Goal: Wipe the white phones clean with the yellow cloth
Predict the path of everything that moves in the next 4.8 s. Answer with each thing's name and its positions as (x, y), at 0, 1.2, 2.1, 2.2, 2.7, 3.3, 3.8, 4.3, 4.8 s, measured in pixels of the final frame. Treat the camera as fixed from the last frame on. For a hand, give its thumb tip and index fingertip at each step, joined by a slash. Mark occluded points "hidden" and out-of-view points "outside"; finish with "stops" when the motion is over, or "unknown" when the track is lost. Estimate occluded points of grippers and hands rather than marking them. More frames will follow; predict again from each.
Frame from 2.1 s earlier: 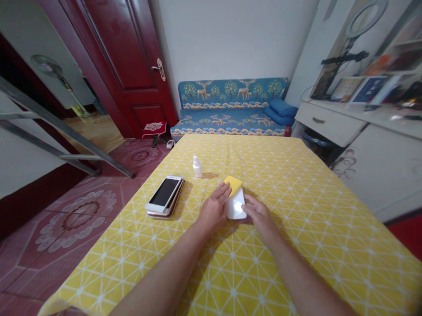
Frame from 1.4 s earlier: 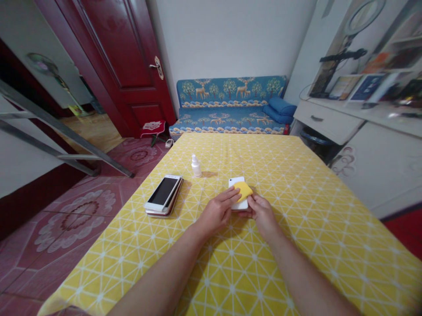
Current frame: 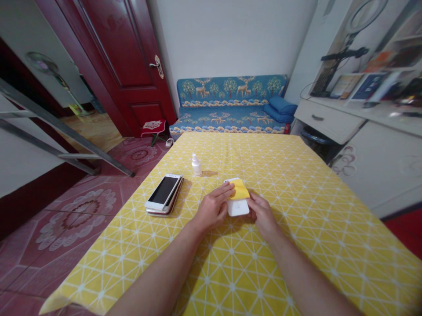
yellow cloth: (239, 190) (248, 197) (223, 190) (226, 193) (229, 185) (231, 184) (242, 191) (241, 192) (238, 194)
small white iPhone: (237, 197) (244, 190) (241, 187) (244, 187) (246, 194) (234, 212) (249, 197) (243, 207) (238, 218)
left hand: (225, 203)/(239, 192) (237, 209)/(251, 201) (228, 192)/(230, 189) (231, 194)/(234, 191) (231, 194)/(235, 189) (228, 193)/(234, 190) (239, 202)/(244, 192) (237, 203)/(244, 191) (229, 197)/(238, 193)
right hand: (243, 197)/(239, 194) (253, 192)/(251, 189) (245, 194)/(245, 194) (248, 193)/(248, 193) (253, 192)/(252, 190) (240, 199)/(239, 189) (257, 190)/(259, 183) (250, 195)/(249, 184) (240, 204)/(246, 183)

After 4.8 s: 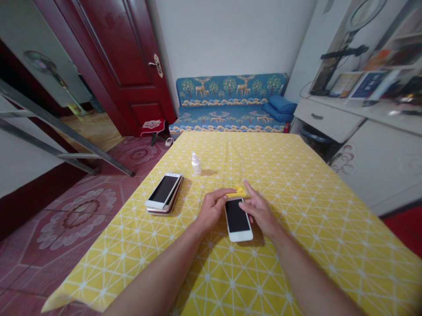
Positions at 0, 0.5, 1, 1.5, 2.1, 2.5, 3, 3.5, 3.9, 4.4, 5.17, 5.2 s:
yellow cloth: (237, 192) (240, 196) (238, 192) (245, 200) (248, 198) (244, 196) (245, 198) (249, 203) (250, 205) (236, 194) (233, 203) (233, 202)
small white iPhone: (237, 216) (240, 221) (243, 209) (251, 195) (248, 199) (244, 206) (244, 209) (245, 212) (258, 197) (248, 201) (279, 188) (281, 187)
left hand: (229, 195)/(238, 192) (232, 201)/(243, 199) (228, 203)/(242, 195) (232, 214)/(251, 205) (236, 214)/(252, 203) (235, 210)/(249, 200) (236, 210)/(250, 202) (236, 217)/(256, 211) (238, 212)/(252, 207) (235, 196)/(239, 193) (234, 197)/(236, 194) (234, 197)/(236, 194)
right hand: (239, 202)/(246, 181) (240, 203)/(244, 182) (247, 195)/(250, 180) (258, 188)/(258, 181) (254, 191)/(255, 184) (250, 194)/(249, 188) (253, 190)/(250, 191) (255, 192)/(252, 194) (271, 187)/(269, 188) (262, 186)/(258, 187) (282, 174)/(279, 175) (284, 173)/(281, 173)

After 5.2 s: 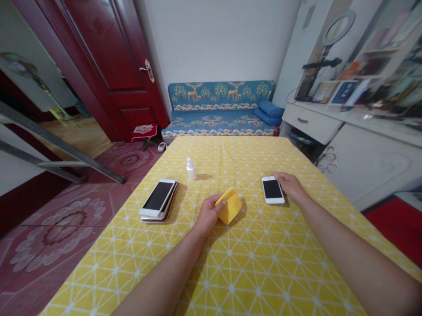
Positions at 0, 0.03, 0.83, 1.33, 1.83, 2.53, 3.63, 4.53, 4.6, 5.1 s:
yellow cloth: (229, 206) (229, 206) (231, 208) (230, 208) (230, 207) (227, 202) (233, 199) (246, 192) (247, 192) (239, 192)
small white iPhone: (272, 190) (273, 188) (261, 168) (257, 161) stops
larger white smartphone: (158, 197) (158, 197) (158, 197) (158, 197) (158, 197) (158, 197) (162, 195) (213, 200) (221, 207) (229, 209)
left hand: (230, 200)/(232, 197) (230, 200)/(231, 197) (232, 202)/(234, 199) (232, 202)/(233, 198) (230, 201)/(231, 195) (226, 197)/(224, 196) (174, 189)/(163, 181) (220, 198)/(212, 181) (228, 200)/(219, 184) (224, 185)/(227, 185)
right hand: (274, 176)/(271, 177) (275, 175)/(273, 175) (257, 174)/(260, 166) (252, 168)/(255, 161) (242, 198)/(243, 186) (228, 198)/(227, 204) (234, 194)/(235, 201) (247, 187)/(246, 189) (249, 187)/(247, 187) (241, 191)/(240, 188)

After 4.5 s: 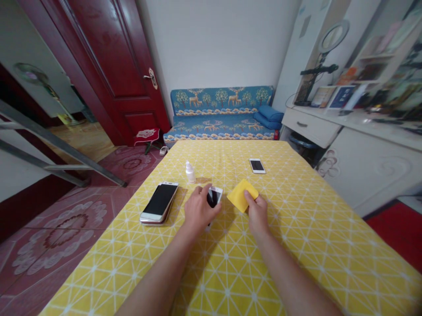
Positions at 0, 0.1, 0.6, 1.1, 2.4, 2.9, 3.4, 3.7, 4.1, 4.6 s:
yellow cloth: (243, 195) (244, 195) (236, 195) (206, 188) hidden (216, 213) (217, 219) (222, 204) (228, 193) (229, 211)
larger white smartphone: (210, 203) (218, 209) (226, 212) stops
left hand: (218, 201)/(210, 184) (225, 203)/(216, 187) (221, 188)/(225, 188) (204, 190)/(203, 189) unknown
right hand: (244, 190)/(243, 192) (245, 190)/(244, 190) (238, 193)/(237, 191) (221, 217)/(229, 189) (226, 232)/(232, 190) stops

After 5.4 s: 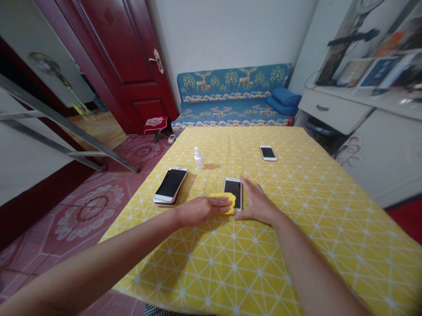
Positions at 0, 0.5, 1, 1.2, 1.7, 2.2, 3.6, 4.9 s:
yellow cloth: (224, 203) (228, 179) (234, 185) (226, 188) (220, 192) (221, 188) (222, 177) (230, 193)
larger white smartphone: (233, 194) (232, 195) (231, 195) (231, 194) (239, 186) (240, 186) (233, 193) (247, 186)
left hand: (214, 213)/(236, 212) (219, 188)/(234, 182) (225, 195)/(242, 190) (218, 201)/(235, 193) (210, 208)/(230, 196) (230, 205)/(232, 188) (217, 188)/(227, 177) (232, 207)/(239, 196)
right hand: (235, 217)/(241, 177) (235, 217)/(240, 177) (232, 215)/(240, 177) (231, 213)/(241, 177) (231, 198)/(253, 174) (249, 186)/(259, 176) (234, 206)/(236, 184) (239, 192)/(260, 177)

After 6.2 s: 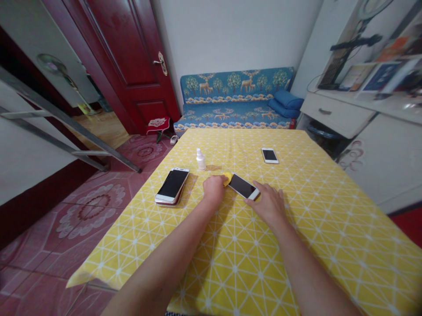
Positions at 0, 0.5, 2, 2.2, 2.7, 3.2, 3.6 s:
yellow cloth: (226, 179) (229, 178) (220, 184) stops
larger white smartphone: (242, 186) (237, 191) (241, 184) (255, 185) (291, 167) (282, 155) (281, 154)
left hand: (222, 184)/(227, 179) (227, 187)/(234, 176) (218, 198)/(225, 183) stops
right hand: (247, 198)/(253, 182) (237, 204)/(242, 187) (238, 197)/(244, 181) (255, 198)/(262, 183) (287, 173)/(295, 167) (279, 160)/(284, 156) (264, 167)/(278, 157)

